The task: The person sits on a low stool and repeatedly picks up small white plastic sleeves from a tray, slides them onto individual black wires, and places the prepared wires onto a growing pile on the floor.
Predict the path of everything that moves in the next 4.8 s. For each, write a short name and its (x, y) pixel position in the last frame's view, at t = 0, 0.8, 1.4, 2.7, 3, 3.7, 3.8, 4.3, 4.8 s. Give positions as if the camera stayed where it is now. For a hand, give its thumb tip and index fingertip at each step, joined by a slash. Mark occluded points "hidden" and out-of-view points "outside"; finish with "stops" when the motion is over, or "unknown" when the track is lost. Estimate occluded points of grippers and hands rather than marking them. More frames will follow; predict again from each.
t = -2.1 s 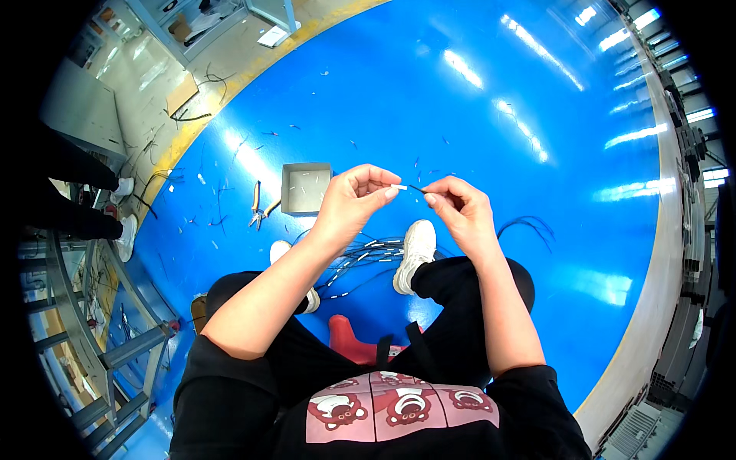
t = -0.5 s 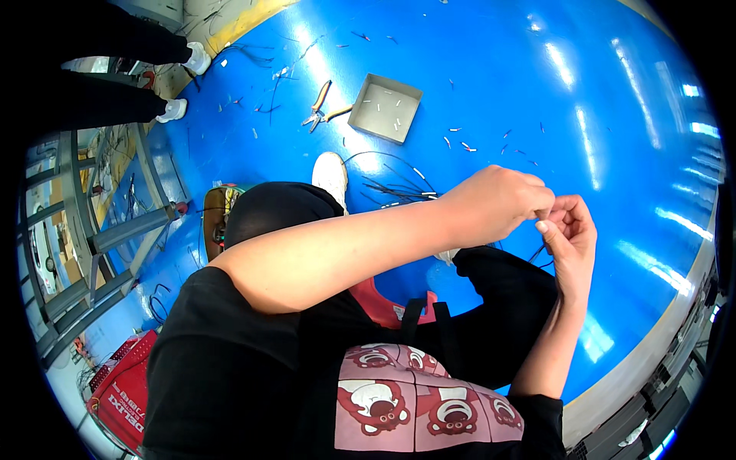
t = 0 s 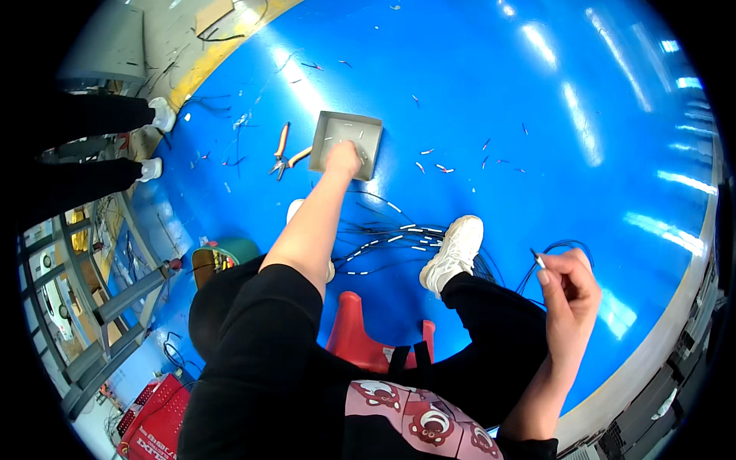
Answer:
black wire: (527, 277) (524, 224) (518, 247) (525, 243) (534, 259) (520, 223) (522, 235) (536, 292) (421, 198)
small white plastic sleeve: (541, 262) (531, 234) (525, 257) (531, 250) (529, 253) (533, 256) (535, 256) (477, 223) (450, 210)
small white plastic sleeve: hidden (393, 133) (499, 237) (519, 232) (523, 243) (529, 242) (529, 245) (468, 218) (442, 207)
left hand: (352, 155)/(354, 154) (391, 134)/(393, 129) (493, 237)/(493, 219) (523, 240)/(519, 223) (527, 250)/(527, 232) (534, 250)/(532, 237) (529, 225)/(526, 212) (513, 189)/(500, 190) (394, 182)/(389, 179)
right hand: (537, 273)/(540, 263) (534, 249)/(539, 244) (523, 273)/(527, 274) (532, 268)/(539, 268) (531, 269)/(537, 267) (536, 266)/(541, 265) (534, 268)/(542, 265) (525, 256)/(519, 256) (492, 242)/(493, 241)

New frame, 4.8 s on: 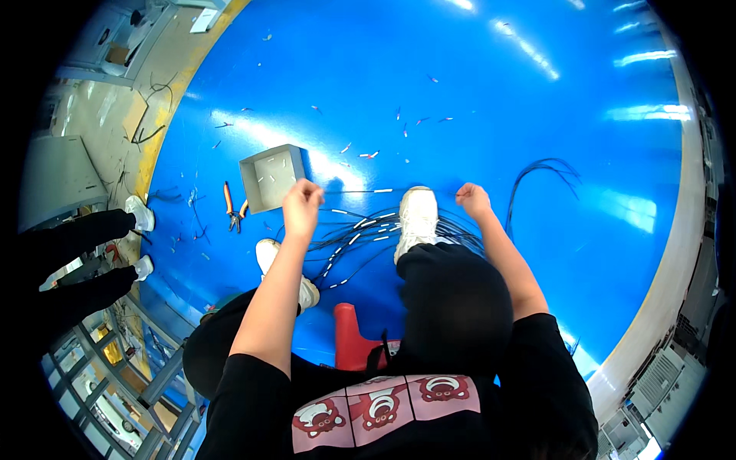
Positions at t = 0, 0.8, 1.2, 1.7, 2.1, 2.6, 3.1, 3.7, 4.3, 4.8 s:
black wire: hidden hidden hidden hidden hidden (516, 211) (524, 207) (528, 209) (264, 172) (268, 189)
small white plastic sleeve: (374, 154) (377, 147) (352, 159) (358, 163) hidden hidden hidden (278, 257) (114, 344) (141, 314)
short wire scrap: (374, 154) (378, 151) (363, 166) (360, 171) (394, 138) (411, 116) (411, 116) hidden hidden hidden
left hand: (323, 190)/(318, 189) (350, 205)/(347, 205) (372, 169)/(372, 171) (362, 182)/(359, 185) (354, 181)/(347, 186) (361, 183)/(356, 188) (367, 190)/(362, 194) (293, 206)/(302, 192) (217, 212)/(215, 200) (232, 188)/(252, 181)
right hand: (457, 200)/(458, 198) (387, 155)/(384, 150) (373, 179)/(376, 179) (358, 177)/(366, 179) (392, 133)/(396, 140) (519, 208)/(521, 206) (519, 210)/(523, 218) (539, 128)/(526, 118) (268, 206)/(284, 195) (302, 201)/(286, 189)

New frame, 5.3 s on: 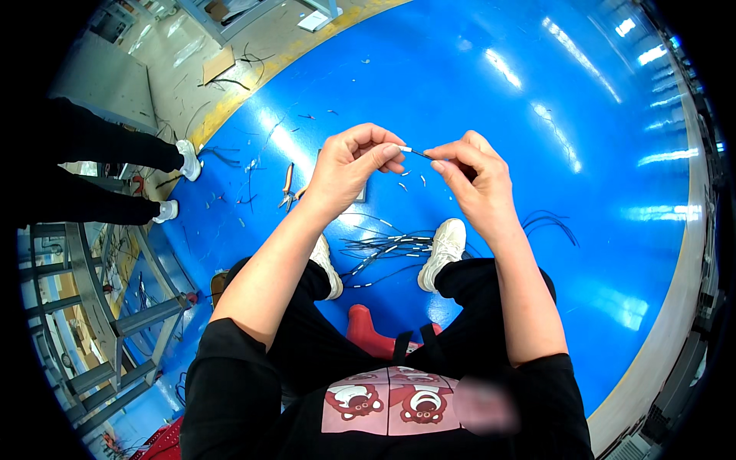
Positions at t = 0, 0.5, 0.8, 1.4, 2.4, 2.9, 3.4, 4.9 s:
black wire: (420, 154) (419, 157) (417, 158) (418, 154) (424, 201) (435, 184) (446, 169) (446, 176)
small white plastic sleeve: (406, 148) (403, 150) (401, 150) (405, 148) hidden hidden hidden (455, 180)
left hand: (395, 145)/(401, 145) (393, 148)/(398, 147) (393, 142)/(402, 145) (394, 143)/(398, 146) (416, 209)/(419, 212) (357, 230)/(354, 223) (340, 195)/(336, 181) (341, 164)/(339, 163)
right hand: (438, 166)/(433, 157) (436, 167)/(433, 158) (436, 170)/(433, 161) (433, 168)/(430, 158) (433, 212)/(432, 197) (444, 233)/(425, 144) (465, 162)/(475, 141) (463, 190)/(460, 176)

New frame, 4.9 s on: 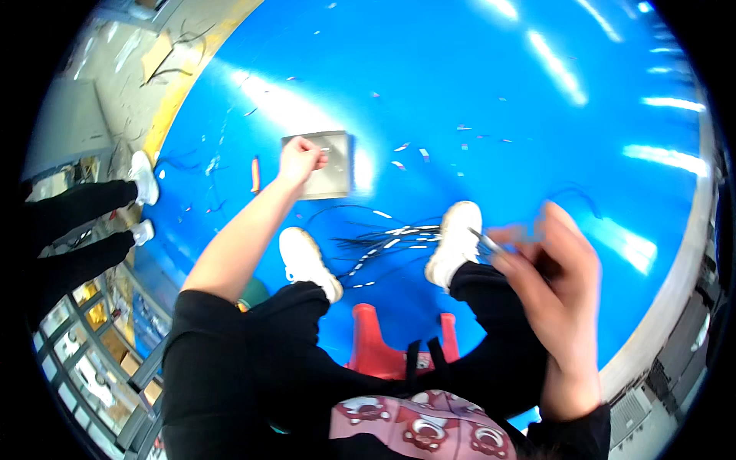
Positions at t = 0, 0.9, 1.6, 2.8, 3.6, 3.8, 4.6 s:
black wire: (476, 233) (512, 234) (462, 219) (465, 228) (499, 253) (503, 252) (500, 241)
small white plastic sleeve: (491, 244) (490, 225) (485, 227) (486, 234) (483, 248) (488, 243) (482, 233)
small white plastic sleeve: (324, 152) (450, 210) (437, 218) (435, 217) (459, 239) (463, 231) (461, 221)
left hand: (319, 148)/(316, 146) (435, 218)/(435, 205) (424, 217)/(423, 211) (434, 223)/(445, 191) (449, 240)/(465, 212) (457, 234)/(464, 211) (454, 225)/(457, 203)
right hand: (501, 259)/(501, 242) (511, 242)/(516, 239) (508, 243)/(509, 237) (509, 246)/(510, 243) (504, 261)/(507, 255) (507, 259)/(511, 254) (499, 258)/(507, 237)

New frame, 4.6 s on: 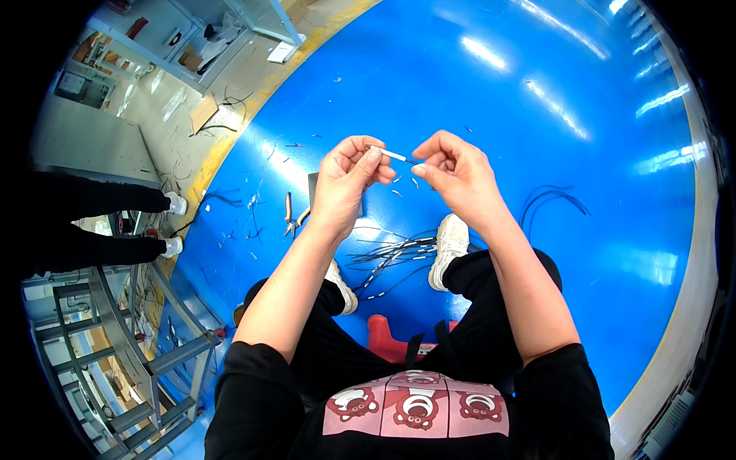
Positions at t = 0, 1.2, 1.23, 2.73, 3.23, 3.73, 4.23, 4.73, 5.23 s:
black wire: (412, 161) (447, 202) (449, 202) (503, 210) (497, 210) (495, 209) (497, 208) (501, 208) (495, 212)
small white plastic sleeve: (399, 158) (430, 184) (429, 183) (445, 169) (447, 168) (446, 170) (446, 172) (446, 173) (436, 177)
small white plastic sleeve: (385, 152) (421, 177) (419, 176) (429, 164) (433, 164) (433, 166) (432, 168) (432, 167) (423, 174)
left hand: (378, 149)/(384, 147) (346, 133)/(348, 134) (346, 134)/(347, 135) (346, 141)/(351, 141) unknown
right hand: (416, 171)/(419, 162) (424, 177)/(424, 190) (428, 181)/(427, 192) (456, 177)/(462, 181) (454, 174)/(462, 182) (455, 176)/(456, 183) (453, 178)/(460, 185) (453, 179)/(460, 184) (444, 185)/(454, 188)

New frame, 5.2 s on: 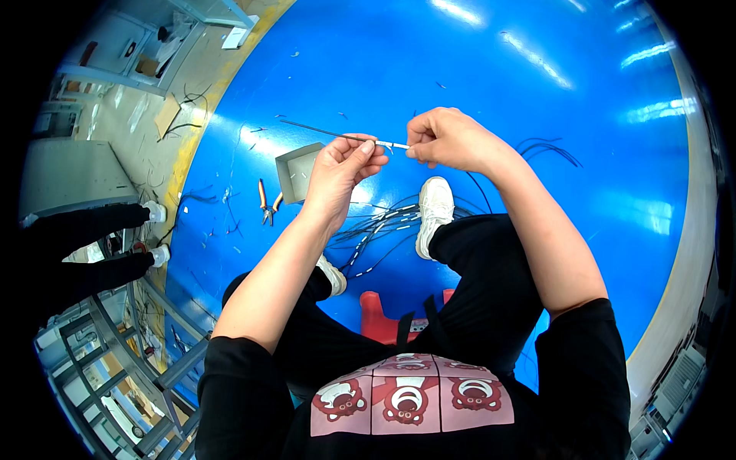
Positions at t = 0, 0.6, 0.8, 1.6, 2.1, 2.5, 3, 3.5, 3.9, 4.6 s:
black wire: (474, 178) (466, 178) (465, 178) (447, 180) (428, 178) (471, 178) (461, 179) (456, 183) stops
small white plastic sleeve: (400, 146) (398, 146) (398, 147) (394, 153) (419, 158) (482, 120) (491, 122) (484, 127) (483, 129) (475, 139)
small white plastic sleeve: (384, 144) (382, 143) (383, 144) (380, 146) (417, 143) (486, 113) (496, 117) (489, 120) stops
left hand: (369, 141)/(374, 141) (369, 140)/(371, 138) (370, 141)/(370, 138) (370, 139)/(374, 140) (409, 122)/(421, 132) (476, 147)/(476, 135) (474, 143)/(472, 132) (479, 138)/(472, 128) (481, 139)/(474, 126) (472, 147)/(475, 142)
right hand: (410, 153)/(422, 155) (406, 152)/(415, 152) (404, 152)/(414, 155) (408, 160)/(407, 160) (412, 114)/(416, 114) (489, 88)/(489, 94) (507, 97)/(510, 100) stops

